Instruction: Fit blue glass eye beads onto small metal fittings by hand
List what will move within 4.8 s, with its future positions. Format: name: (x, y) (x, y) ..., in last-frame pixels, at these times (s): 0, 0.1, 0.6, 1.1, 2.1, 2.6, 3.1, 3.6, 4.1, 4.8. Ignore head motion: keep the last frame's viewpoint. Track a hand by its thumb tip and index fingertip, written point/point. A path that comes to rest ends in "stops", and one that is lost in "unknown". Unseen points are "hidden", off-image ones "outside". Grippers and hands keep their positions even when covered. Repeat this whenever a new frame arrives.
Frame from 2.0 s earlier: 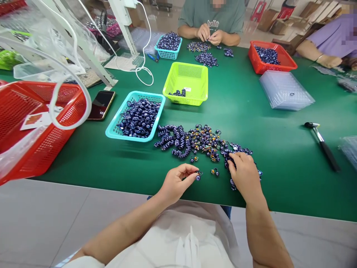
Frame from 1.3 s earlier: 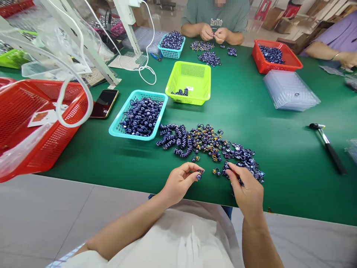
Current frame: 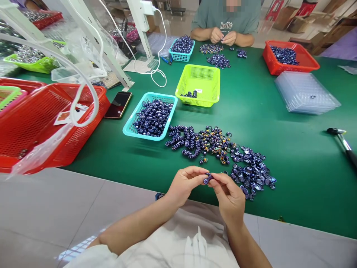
blue eye bead on metal fitting: (207, 180) (207, 180) (211, 181) (209, 188) (213, 193) (208, 185) hidden hidden hidden hidden
blue glass bead cap: (210, 176) (210, 177) (211, 176) (210, 183) (212, 189) (209, 184) hidden hidden hidden hidden
small gold and blue metal fitting: (225, 175) (225, 175) (225, 175) (225, 175) (225, 175) (225, 175) (224, 175) (224, 175) (224, 175) (211, 178)
left hand: (209, 177)/(208, 174) (209, 177)/(208, 174) (208, 179)/(212, 176) (207, 183)/(211, 184) (213, 199)/(218, 179) (208, 190)/(213, 179) (156, 122)/(157, 118) (162, 112)/(164, 104) (203, 174)/(208, 170) (211, 177)/(213, 173)
right hand: (213, 182)/(211, 177) (212, 182)/(210, 176) (213, 180)/(212, 175) (211, 184)/(208, 180) (210, 192)/(206, 187) (210, 183)/(203, 178) (206, 180)/(202, 166) (225, 180)/(221, 173) (223, 176)/(222, 171) (211, 182)/(209, 172)

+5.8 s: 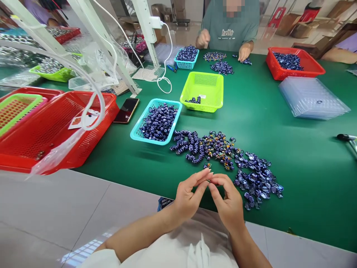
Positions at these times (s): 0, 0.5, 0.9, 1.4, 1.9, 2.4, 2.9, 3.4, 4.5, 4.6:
small gold and blue metal fitting: (209, 180) (214, 185) (210, 186) (213, 187) (212, 192) (209, 192) (212, 188) (211, 187) (204, 187) (205, 188)
blue glass eye bead: hidden hidden (185, 160) (201, 178) (208, 177) (207, 181) (210, 186) (210, 186) (205, 182) (205, 184)
left hand: (207, 184)/(210, 171) (188, 161)/(191, 152) (186, 161)/(188, 154) (205, 183)/(202, 174) (209, 180)/(210, 175) (209, 187)/(212, 180) (211, 190)/(218, 184) (210, 189)/(213, 186) (206, 184)/(209, 182) (207, 184)/(209, 182)
right hand: (213, 186)/(211, 184) (218, 187)/(215, 188) (214, 188)/(212, 191) (216, 187)/(213, 190) (215, 195)/(212, 195) (215, 195)/(212, 195) (215, 187)/(215, 191) (214, 186)/(215, 192) (215, 191)/(213, 186) (213, 193)/(211, 188)

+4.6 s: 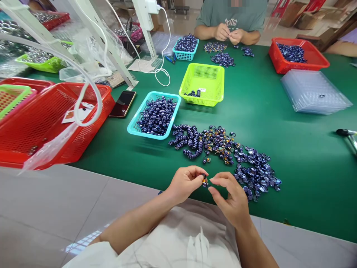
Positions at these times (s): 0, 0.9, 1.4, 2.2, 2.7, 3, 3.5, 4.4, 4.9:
small gold and blue metal fitting: (205, 182) (209, 185) (214, 183) (210, 184) (212, 186) (214, 186) (217, 184) (214, 179) (213, 181)
blue glass eye bead: (205, 178) (210, 180) (216, 182) (211, 181) (213, 183) (215, 184) (217, 181) (215, 176) (213, 178)
blue glass bead cap: hidden hidden hidden hidden hidden hidden (238, 173) (218, 180) (215, 177)
left hand: (207, 178)/(209, 177) (211, 180)/(214, 180) (212, 180)/(213, 176) (209, 182)/(212, 180) (212, 184)/(214, 182) (213, 184)/(217, 185) (218, 182)/(218, 180) (216, 176)/(215, 173) (213, 178)/(215, 174)
right hand: (213, 187)/(211, 182) (221, 186)/(212, 183) (220, 186)/(217, 181) (218, 186)/(212, 181) (217, 185)/(214, 184) (219, 186)/(215, 187) (239, 178)/(235, 173) (220, 183)/(221, 182) (217, 180)/(217, 178)

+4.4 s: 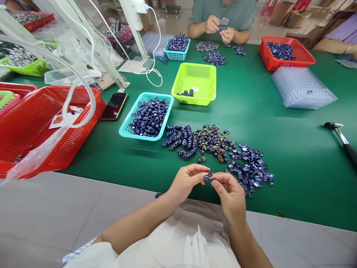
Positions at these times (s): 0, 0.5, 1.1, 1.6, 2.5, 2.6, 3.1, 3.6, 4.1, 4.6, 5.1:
small gold and blue metal fitting: (208, 177) (207, 180) (211, 185) (208, 189) (210, 197) (210, 197) (199, 180) hidden hidden hidden hidden
blue glass eye bead: (209, 174) (207, 176) (210, 181) (208, 185) (210, 194) (210, 193) (199, 180) hidden hidden hidden hidden
blue glass bead cap: (212, 179) (209, 175) (209, 179) (208, 183) (209, 191) (209, 191) (200, 180) hidden hidden hidden hidden
left hand: (209, 174)/(209, 171) (207, 176)/(209, 173) (208, 182)/(210, 179) (206, 184)/(209, 184) (211, 205)/(216, 182) (210, 204)/(215, 182) (202, 185)/(206, 178) (153, 128)/(144, 114) (158, 128)/(149, 112) (199, 171)/(205, 165) (201, 172)/(208, 165)
right hand: (214, 181)/(215, 180) (211, 179)/(211, 176) (211, 181)/(206, 174) (209, 185)/(204, 179) (208, 194)/(204, 193) (207, 193)/(204, 192) (203, 181)/(197, 173) (225, 183)/(223, 172) (231, 189)/(241, 170) (229, 169)/(229, 157) (218, 175)/(209, 163)

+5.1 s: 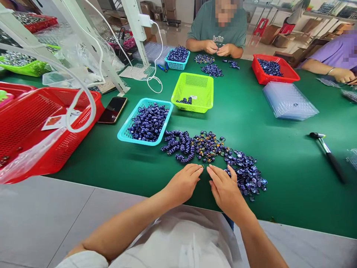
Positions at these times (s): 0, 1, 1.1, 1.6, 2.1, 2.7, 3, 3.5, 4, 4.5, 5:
small gold and blue metal fitting: (201, 167) (200, 180) (202, 187) (213, 183) (211, 185) (207, 185) (205, 185) (206, 186) (201, 189) (201, 187) (186, 192)
blue glass eye bead: hidden hidden hidden hidden hidden hidden hidden hidden (174, 159) (197, 179) (184, 174)
left hand: (198, 177)/(205, 171) (199, 177)/(199, 181) (201, 184)/(201, 188) (205, 189)/(202, 181) (206, 187)/(207, 185) (202, 186)/(206, 187) (200, 186)/(203, 187) (179, 163)/(186, 158) (175, 162)/(178, 156) (198, 184)/(198, 177) (181, 174)/(185, 174)
right hand: (214, 180)/(206, 169) (210, 190)/(210, 176) (203, 194)/(203, 176) (210, 186)/(209, 182) (212, 186)/(211, 181) (205, 187)/(203, 184) (207, 188)/(204, 183) (210, 189)/(207, 189) (205, 191)/(202, 192) (205, 188)/(203, 188) (190, 192)/(188, 194)

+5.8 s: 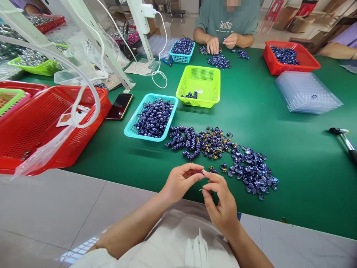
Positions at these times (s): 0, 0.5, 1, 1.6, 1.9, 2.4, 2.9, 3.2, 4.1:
small gold and blue metal fitting: (201, 189) (211, 182) (209, 182) (207, 177) (205, 180) (204, 181) (208, 180) (210, 179) (205, 184)
blue glass eye bead: (202, 173) (206, 178) (209, 180) (206, 177) (204, 177) (206, 177) (208, 177) (210, 177) (206, 182)
left hand: (205, 176)/(203, 170) (205, 181)/(211, 175) (207, 183)/(214, 178) (207, 181)/(211, 175) (204, 176)/(206, 173) (205, 180)/(208, 177) (209, 179)/(212, 175) (209, 182)/(213, 175) (208, 182)/(209, 179)
right hand: (207, 192)/(204, 190) (216, 183)/(214, 184) (212, 181)/(212, 183) (209, 177)/(208, 178) (214, 182)/(211, 175) (209, 188)/(203, 182) (213, 184)/(212, 184) (213, 181)/(213, 184) (212, 193)/(202, 192)

